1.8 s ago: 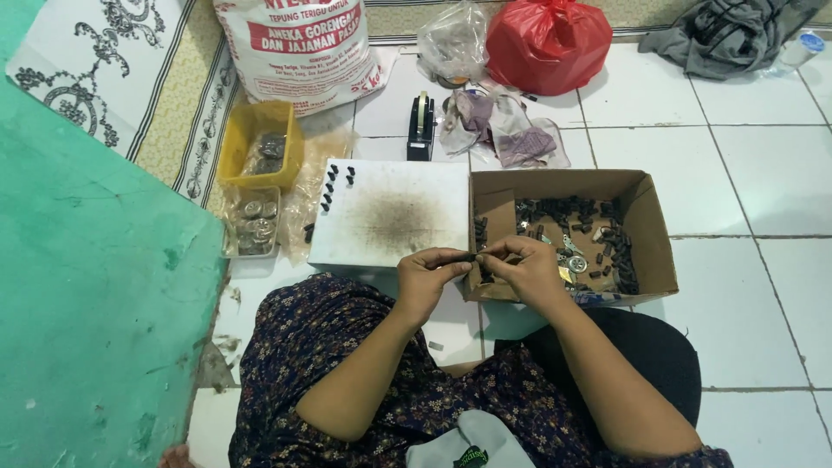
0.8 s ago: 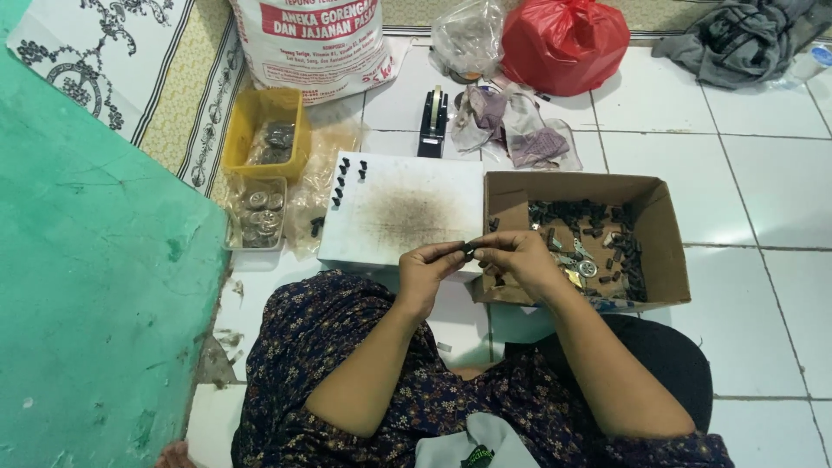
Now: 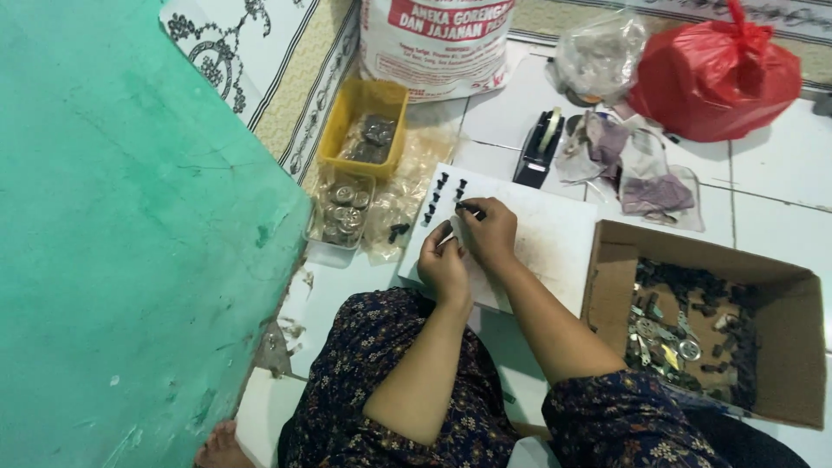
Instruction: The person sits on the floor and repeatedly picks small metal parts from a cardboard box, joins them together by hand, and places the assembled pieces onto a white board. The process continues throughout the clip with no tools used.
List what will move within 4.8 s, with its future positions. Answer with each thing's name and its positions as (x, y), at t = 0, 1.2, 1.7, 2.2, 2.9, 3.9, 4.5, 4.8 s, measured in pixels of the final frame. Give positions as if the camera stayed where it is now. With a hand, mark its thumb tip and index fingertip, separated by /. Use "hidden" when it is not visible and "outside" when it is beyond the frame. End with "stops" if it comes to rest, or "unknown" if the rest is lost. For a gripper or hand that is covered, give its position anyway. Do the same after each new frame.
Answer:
small black metal part: hidden hidden hidden hidden hidden (594, 301) (571, 286) (570, 288)
left hand: (457, 242)/(449, 223) (589, 277)/(601, 262) (650, 344)/(657, 341) (642, 343)/(662, 327) (633, 325)/(642, 315) (598, 310)/(589, 294) (574, 294)/(565, 280) (572, 293)/(562, 281)
right hand: (461, 211)/(464, 204) (604, 265)/(604, 254) (715, 355)/(724, 361) (689, 351)/(694, 355) (662, 346)/(657, 332) (614, 308)/(613, 298) (591, 287)/(591, 281) (587, 290)/(586, 284)

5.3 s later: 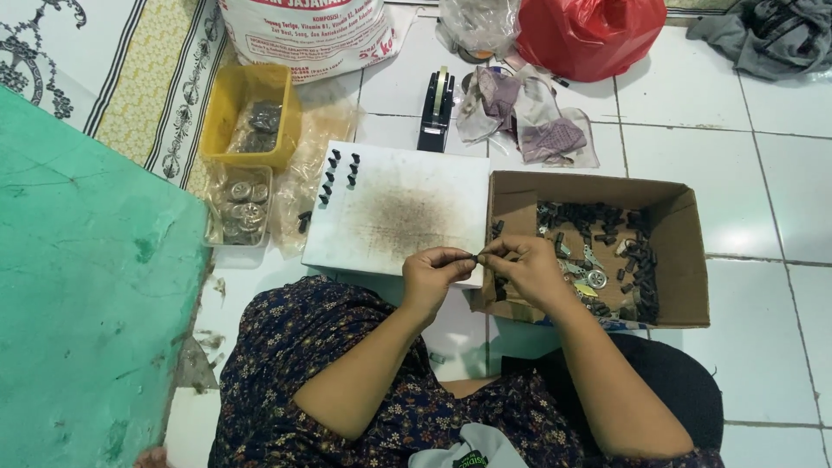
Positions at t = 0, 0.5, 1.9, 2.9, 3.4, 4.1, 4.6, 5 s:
small black metal part: (476, 257) (428, 225) (340, 199) stops
left hand: (475, 261)/(468, 252) (425, 229)/(424, 220) (359, 210)/(355, 195) (566, 295)/(571, 288) (561, 297)/(566, 290) (540, 282)/(551, 271) (547, 285)/(554, 279) (546, 276)/(548, 270)
right hand: (485, 254)/(482, 249) (430, 232)/(435, 222) (392, 201)/(394, 193) (632, 287)/(632, 294) (596, 284)/(609, 280) (562, 299)/(562, 291) (563, 284)/(559, 279) (563, 296)/(563, 288)

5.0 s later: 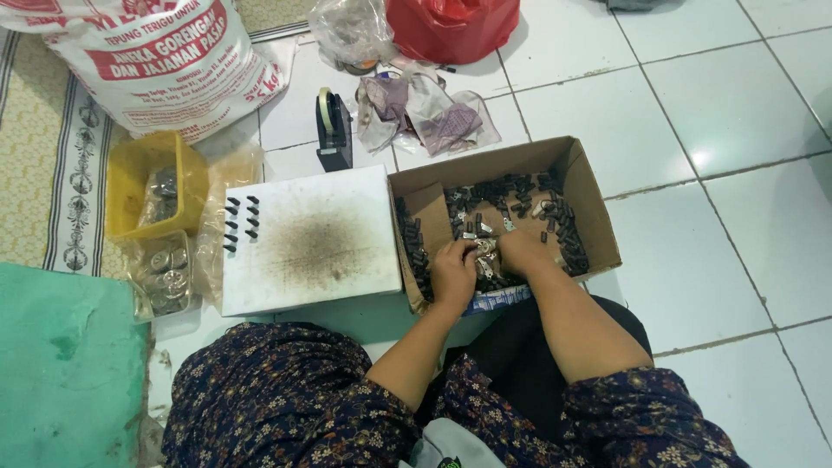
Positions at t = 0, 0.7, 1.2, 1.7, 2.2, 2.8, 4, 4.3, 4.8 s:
small black metal part: hidden (399, 251) (381, 250) (358, 240) (355, 244) (353, 241) (248, 247) stops
left hand: (474, 253)/(474, 246) (405, 258)/(401, 247) (385, 256)/(382, 245) (359, 246)/(356, 235) (356, 247)/(353, 240) (352, 245)/(351, 238) (246, 267)/(243, 252) (251, 264)/(247, 252) (244, 264)/(232, 260)
right hand: (505, 266)/(505, 258) (496, 250)/(505, 241) (404, 243)/(409, 227) (356, 240)/(350, 225) (356, 246)/(348, 235) (347, 245)/(349, 230) (251, 247)/(250, 240) (256, 248)/(253, 240) (279, 249)/(280, 238)

